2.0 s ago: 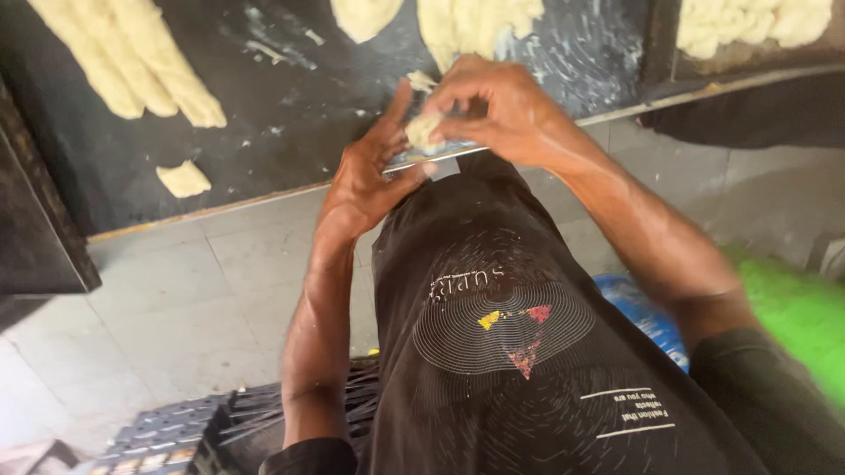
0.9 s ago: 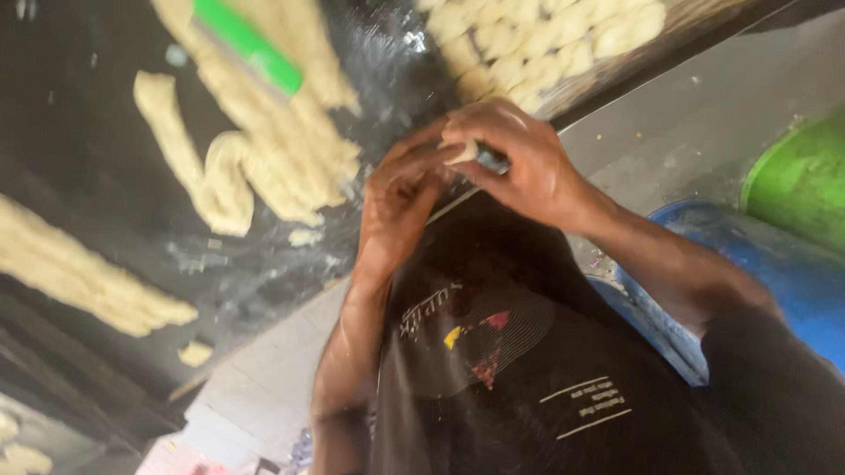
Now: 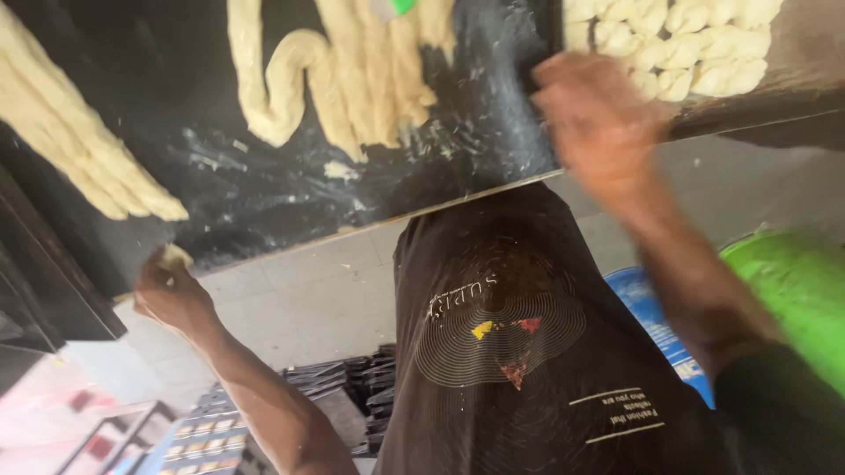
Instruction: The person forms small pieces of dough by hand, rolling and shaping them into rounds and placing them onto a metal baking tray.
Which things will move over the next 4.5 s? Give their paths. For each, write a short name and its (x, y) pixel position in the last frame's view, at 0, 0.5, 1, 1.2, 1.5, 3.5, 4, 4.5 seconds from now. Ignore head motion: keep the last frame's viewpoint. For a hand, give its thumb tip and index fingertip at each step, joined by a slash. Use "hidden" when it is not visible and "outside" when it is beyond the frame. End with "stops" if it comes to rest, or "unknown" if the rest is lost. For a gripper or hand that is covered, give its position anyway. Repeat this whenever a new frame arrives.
small dough piece: (174, 256) (255, 259) (391, 212) (386, 208) (398, 215) hidden hidden hidden
long dough strip: (90, 121) (90, 121) (90, 121) (90, 121) (90, 121) (90, 121) (90, 121) (178, 160)
left hand: (175, 258)/(157, 249) (270, 263)/(258, 236) (397, 238)/(385, 188) (393, 216)/(399, 182) (399, 237)/(401, 211) (223, 225)/(221, 206) (188, 317)/(179, 303) (202, 212)/(5, 193)
right hand: (560, 93)/(565, 77) (389, 109)/(381, 105) (401, 219)/(399, 196) (410, 238)/(397, 223) (413, 236)/(403, 216) (295, 138)/(248, 53) unknown

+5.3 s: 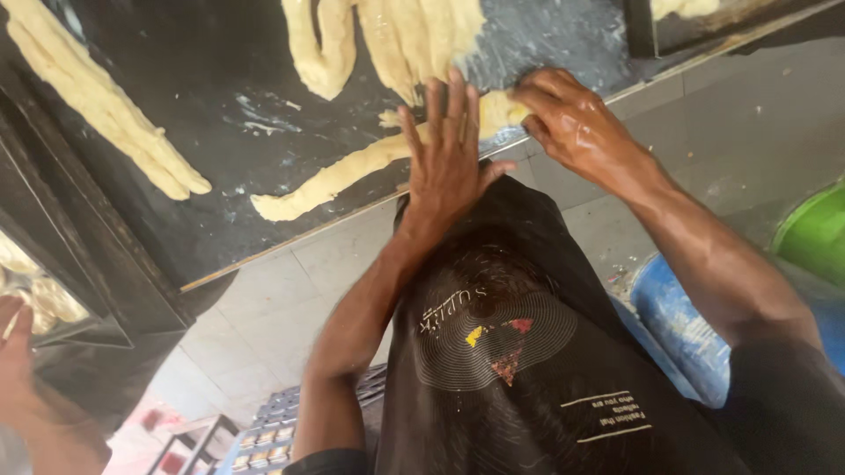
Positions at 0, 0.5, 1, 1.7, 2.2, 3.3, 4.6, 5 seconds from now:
long dough strip: (389, 149) (484, 123) (578, 88) (566, 104) stops
green-handled dough scraper: hidden hidden hidden hidden (537, 34) (440, 115) outside outside
small dough piece: hidden hidden hidden hidden hidden (349, 200) (477, 162) (440, 178)
left hand: (511, 169)/(468, 95) (428, 164)/(411, 122) (422, 163)/(412, 138) (397, 202)/(360, 159) (393, 174)/(325, 136) (367, 208)/(340, 186) (484, 171)/(475, 140) (457, 194)/(432, 145)
right hand: (534, 129)/(520, 94) (527, 174)/(552, 57) (469, 200)/(474, 99) unknown

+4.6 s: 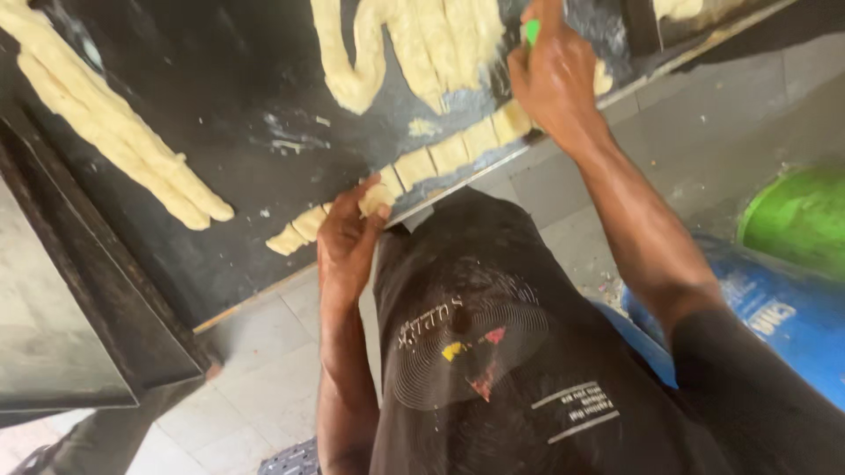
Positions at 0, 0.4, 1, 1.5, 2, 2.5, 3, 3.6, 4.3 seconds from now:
green-handled dough scraper: (531, 33) (630, 25) (460, 4) stops
small dough piece: (376, 199) (339, 219) (373, 180) (449, 153) (444, 155) hidden hidden hidden hidden
small dough piece: hidden hidden hidden hidden hidden (430, 126) (523, 95) hidden hidden
small dough piece: hidden hidden hidden hidden hidden hidden hidden (439, 153) (469, 117)
left hand: (383, 207)/(373, 179) (357, 232)/(329, 188) (376, 194)/(364, 157) (441, 182)/(442, 128) (425, 190)/(438, 152) (434, 131)/(420, 106) (503, 102)/(523, 65) (459, 148)/(457, 118) (457, 139)/(451, 88)
right hand: (533, 43)/(545, 7) (596, 61)/(614, 29) (562, 37)/(543, 7) (458, 147)/(468, 121) (458, 169)/(473, 132) (520, 152)/(490, 100) (518, 113)/(526, 93) (646, 59)/(669, 40) (481, 118)/(476, 86)

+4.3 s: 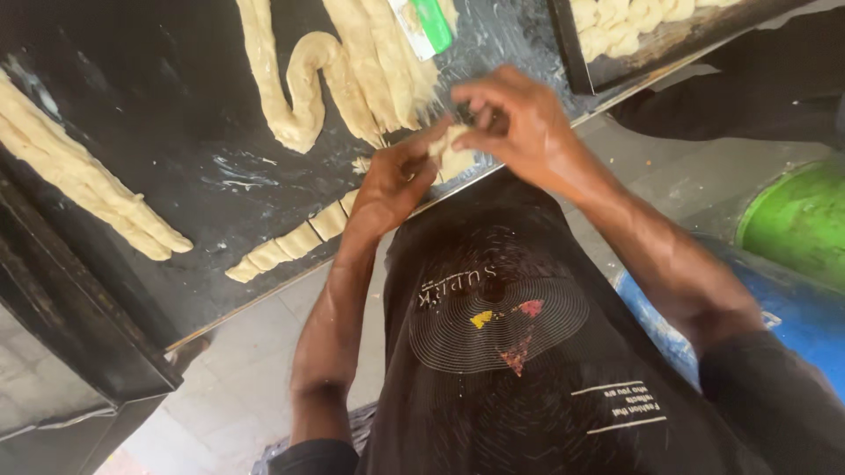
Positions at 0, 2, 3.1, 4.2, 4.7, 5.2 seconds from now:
small dough piece: hidden hidden (453, 69) (448, 162) (538, 41) hidden
left hand: (440, 164)/(434, 115) (348, 155)/(350, 136) (456, 74)/(449, 52) (443, 177)/(443, 146) (493, 106)/(523, 52) (305, 130)/(305, 116)
right hand: (461, 145)/(455, 116) (727, 32)/(731, 27) (496, 151)/(470, 125) (451, 174)/(451, 160) (561, 33)/(546, 17) unknown

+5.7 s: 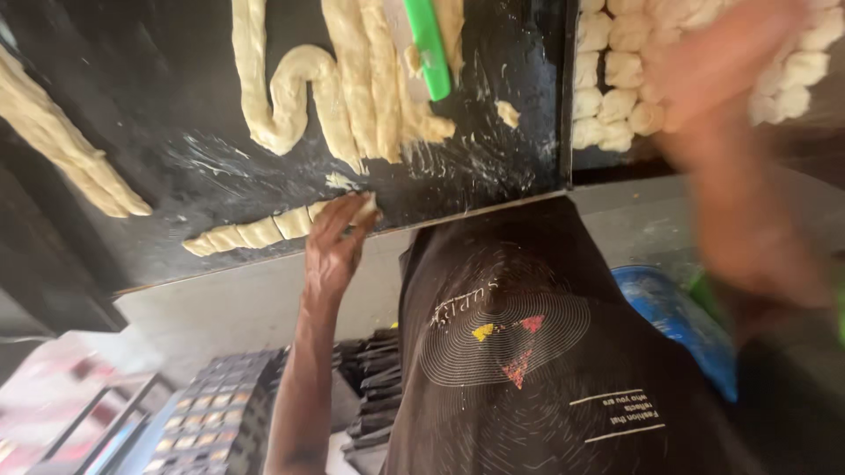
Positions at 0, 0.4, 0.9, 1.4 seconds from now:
small dough piece: (364, 207) (416, 152) (462, 202) (458, 210)
left hand: (366, 219)/(372, 206) (411, 171)/(402, 134) (458, 222)/(456, 174) (449, 239)/(457, 217)
right hand: (574, 61)/(576, 54) (486, 124)/(480, 116) (470, 205)/(476, 185) (472, 236)/(468, 201)

